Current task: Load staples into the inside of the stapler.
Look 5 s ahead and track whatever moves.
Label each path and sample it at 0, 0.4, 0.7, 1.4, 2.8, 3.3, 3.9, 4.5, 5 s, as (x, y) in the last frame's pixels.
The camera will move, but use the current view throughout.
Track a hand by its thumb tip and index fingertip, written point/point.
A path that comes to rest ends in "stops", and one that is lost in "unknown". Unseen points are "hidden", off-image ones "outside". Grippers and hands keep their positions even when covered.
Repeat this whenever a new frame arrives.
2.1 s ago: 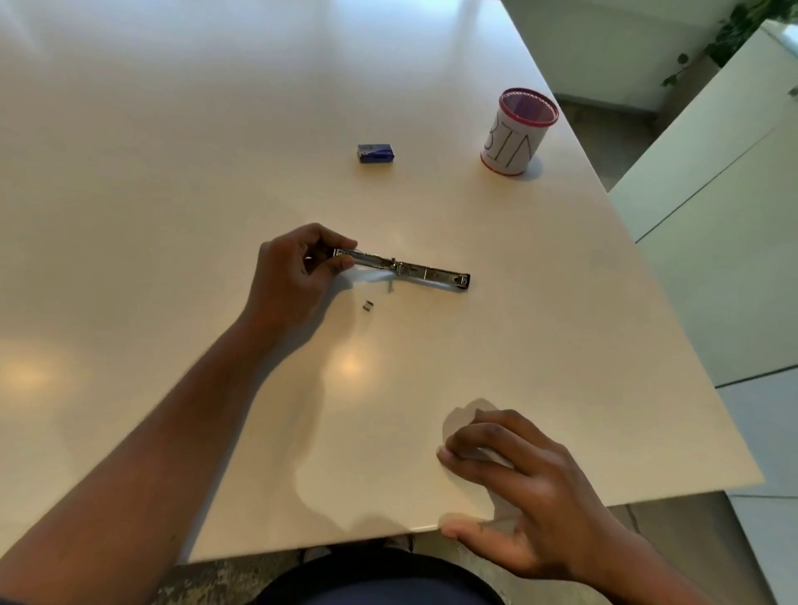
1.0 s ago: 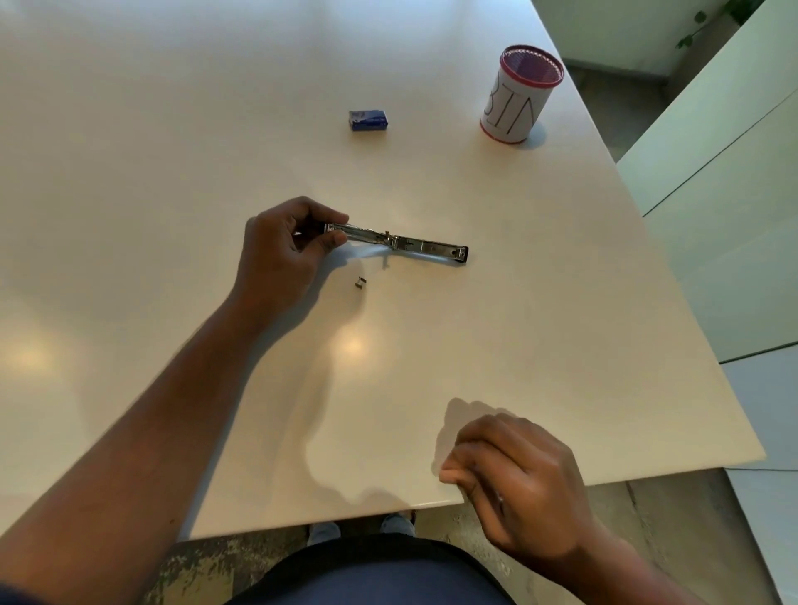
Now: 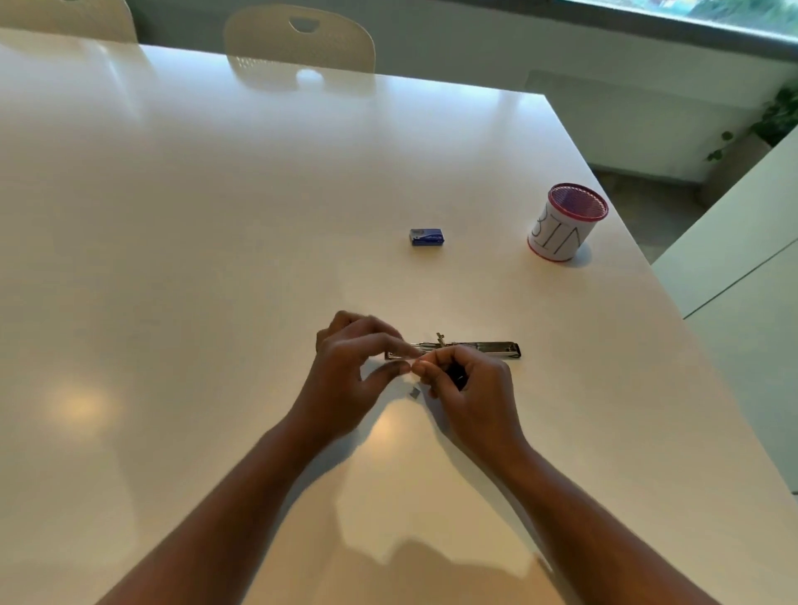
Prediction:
metal stapler with black ends: (444, 349) (444, 349) (444, 349) (444, 349) (444, 349) (448, 348) (449, 353) (442, 348) (420, 349)
left hand: (407, 364)/(411, 347) (415, 367)/(411, 357) (410, 363)/(406, 360) (411, 350)/(410, 350) (406, 365)/(395, 330) (402, 357)/(397, 346) (409, 357)/(405, 342) stops
right hand: (416, 365)/(420, 368) (421, 365)/(420, 365) (424, 358)/(419, 360) (427, 355)/(419, 367) (428, 337)/(430, 335) (430, 348)/(436, 348) (423, 346)/(427, 342) (418, 345)/(423, 342) (427, 347)/(432, 345)

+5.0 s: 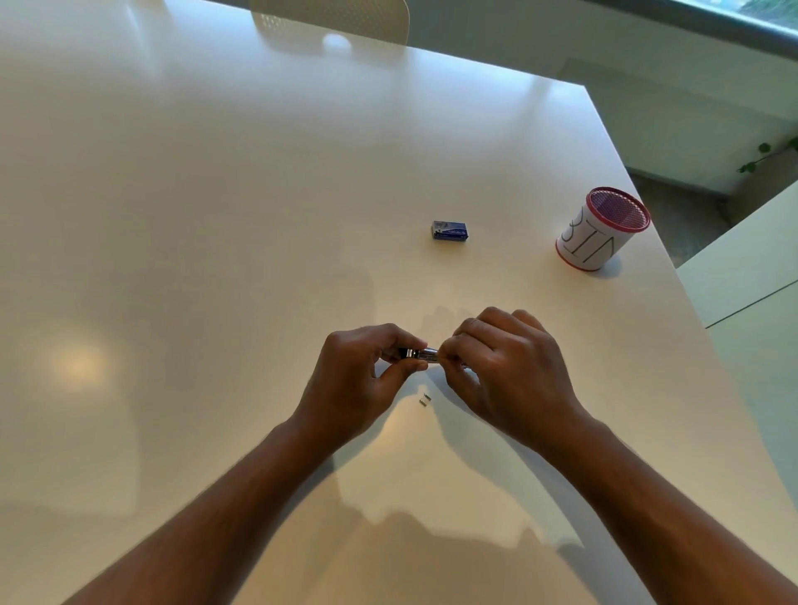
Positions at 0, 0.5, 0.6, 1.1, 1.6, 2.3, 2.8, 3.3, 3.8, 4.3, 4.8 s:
metal stapler with black ends: (436, 357) (450, 363) (443, 362) (447, 362) (434, 366) (462, 371) (443, 366) (440, 367) (452, 366) (457, 365) (468, 362)
right hand: (443, 354)/(449, 352) (456, 359)/(463, 352) (448, 361)/(455, 354) (453, 360)/(466, 358) (444, 369)/(455, 360) (472, 356)/(479, 351) (449, 371)/(461, 364) (453, 365)/(464, 362) (460, 358)/(474, 355) (461, 354)/(479, 355) (477, 351)/(484, 344)

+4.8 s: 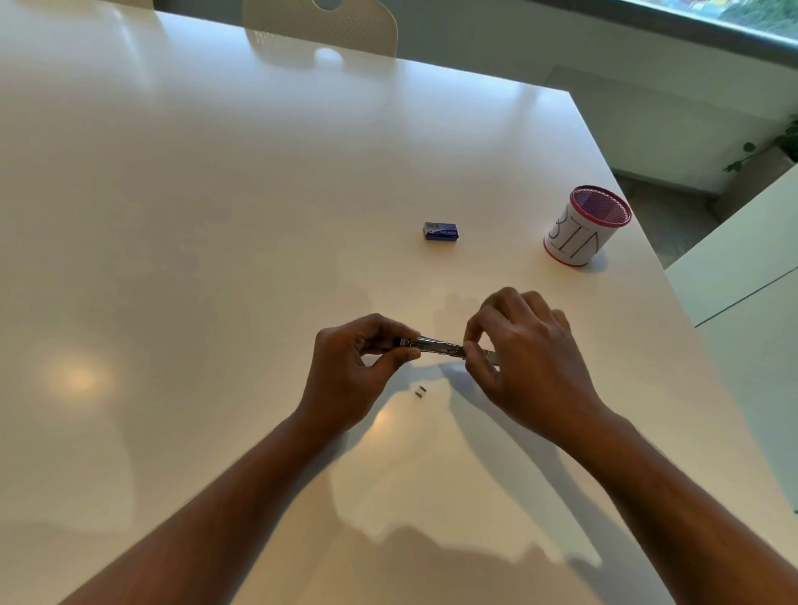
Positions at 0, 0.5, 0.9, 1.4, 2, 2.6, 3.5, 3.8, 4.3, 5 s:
metal stapler with black ends: (459, 351) (461, 354) (452, 361) (467, 337) (457, 344) (463, 328) (436, 333) (428, 329) (426, 331) (433, 328)
left hand: (413, 349)/(412, 334) (418, 346)/(418, 335) (415, 357)/(416, 361) (420, 344)/(426, 333) (415, 343)/(419, 332) (417, 339)/(416, 325) (407, 315)/(416, 317) stops
right hand: (469, 342)/(475, 336) (476, 344)/(476, 350) (459, 364)/(468, 355) (479, 322)/(478, 335) (469, 324)/(471, 330) (476, 307)/(461, 324) (448, 341)/(461, 335) (447, 340)/(459, 323) (448, 332)/(454, 313) (454, 332)/(464, 316)

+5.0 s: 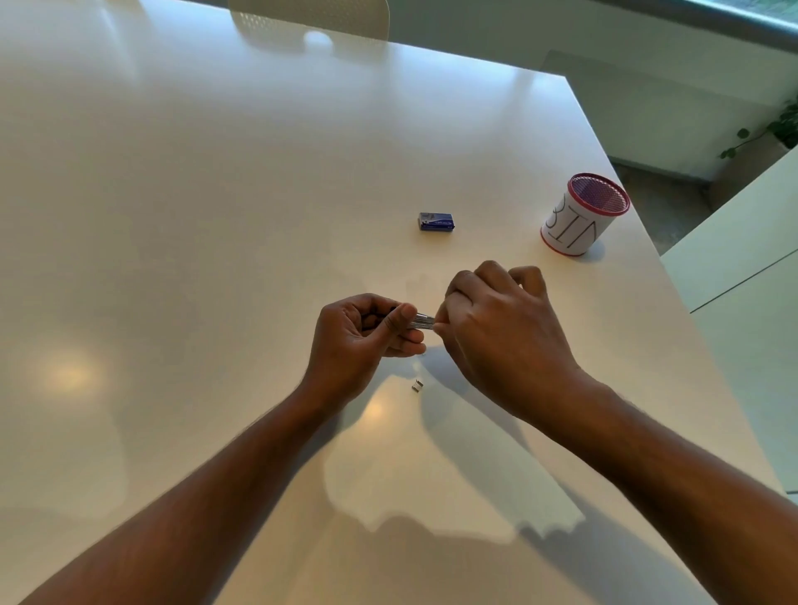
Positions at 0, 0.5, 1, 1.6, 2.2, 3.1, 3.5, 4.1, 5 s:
metal stapler with black ends: (429, 322) (448, 321) (444, 305) (447, 293) (450, 300) (446, 298) (444, 299) (447, 311) (441, 296)
left hand: (407, 309)/(409, 312) (409, 310)/(409, 310) (413, 318)/(413, 312) (419, 324)/(417, 311) (424, 339)/(420, 322) (380, 296)/(397, 298) (396, 314)/(403, 299) (394, 327)/(405, 319) (377, 299)/(393, 290)
right hand: (451, 325)/(461, 309) (456, 311)/(462, 311) (441, 324)/(435, 339) (439, 308)/(432, 329) (434, 326)/(435, 340) (466, 329)/(461, 341) (492, 318)/(490, 326) (506, 285)/(505, 287) (497, 286)/(494, 291)

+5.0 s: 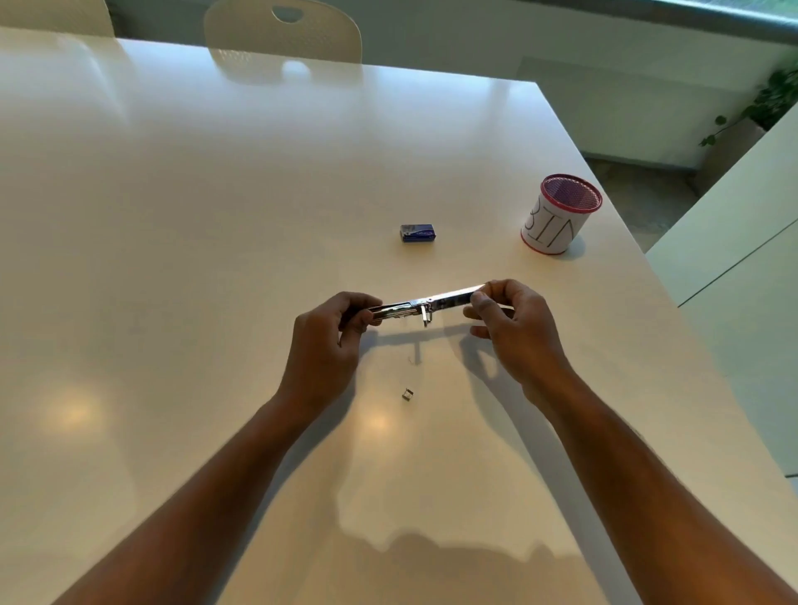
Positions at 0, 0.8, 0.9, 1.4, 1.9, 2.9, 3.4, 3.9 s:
metal stapler with black ends: (424, 304) (404, 303) (405, 304) (447, 311) (442, 313) (408, 328) (409, 333) (423, 322)
left hand: (362, 313)/(377, 302) (343, 304)/(356, 298) (344, 304)/(357, 298) (379, 316)/(389, 298) (374, 317)/(386, 299) (383, 325)/(393, 306) (383, 330)/(390, 312) (382, 324)/(389, 306)
right hand: (477, 290)/(475, 295) (440, 341)/(442, 336) (444, 337)/(452, 330) (509, 311)/(524, 296) (503, 317)/(513, 302) (422, 339)/(424, 326) (413, 349)/(425, 332) (423, 337)/(433, 317)

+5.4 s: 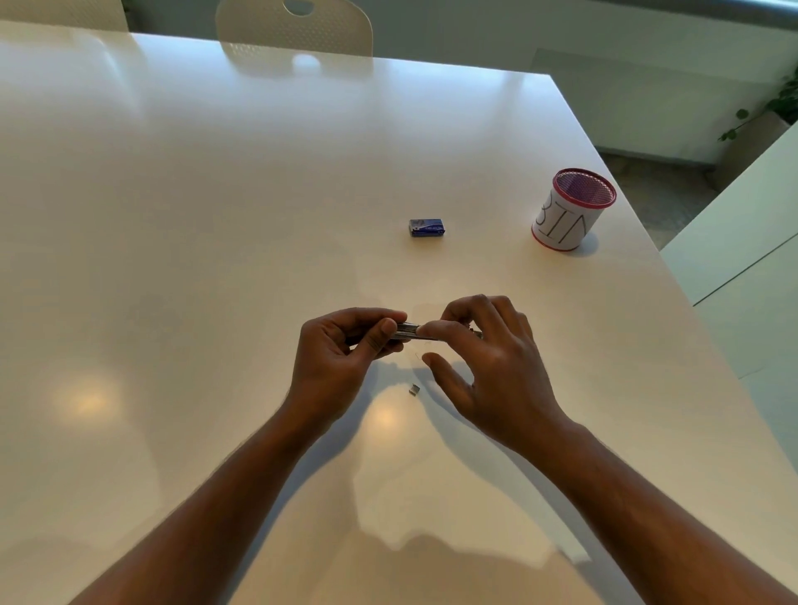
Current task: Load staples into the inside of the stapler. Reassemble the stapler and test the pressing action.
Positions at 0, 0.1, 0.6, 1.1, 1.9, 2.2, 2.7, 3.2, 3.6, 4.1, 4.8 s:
metal stapler with black ends: (415, 332) (414, 335) (416, 332) (444, 336) (438, 352) (442, 349) (434, 322) (430, 314) stops
left hand: (392, 326)/(399, 310) (395, 329)/(402, 312) (399, 329)/(403, 312) (393, 328)/(402, 317) (393, 350)/(397, 334) (390, 347)/(394, 330) (385, 313)/(389, 298) (379, 329)/(376, 295) (359, 357)/(341, 309) (363, 367)/(344, 317) (363, 382)/(344, 329)
right hand: (426, 358)/(429, 328) (426, 361)/(428, 332) (422, 371)/(424, 331) (446, 349)/(447, 323) (449, 362)/(455, 340) (415, 397)/(427, 388) (416, 384)/(427, 365) (428, 363)/(424, 345) (426, 367)/(418, 350) (433, 375)/(426, 360) (467, 453)/(452, 427)

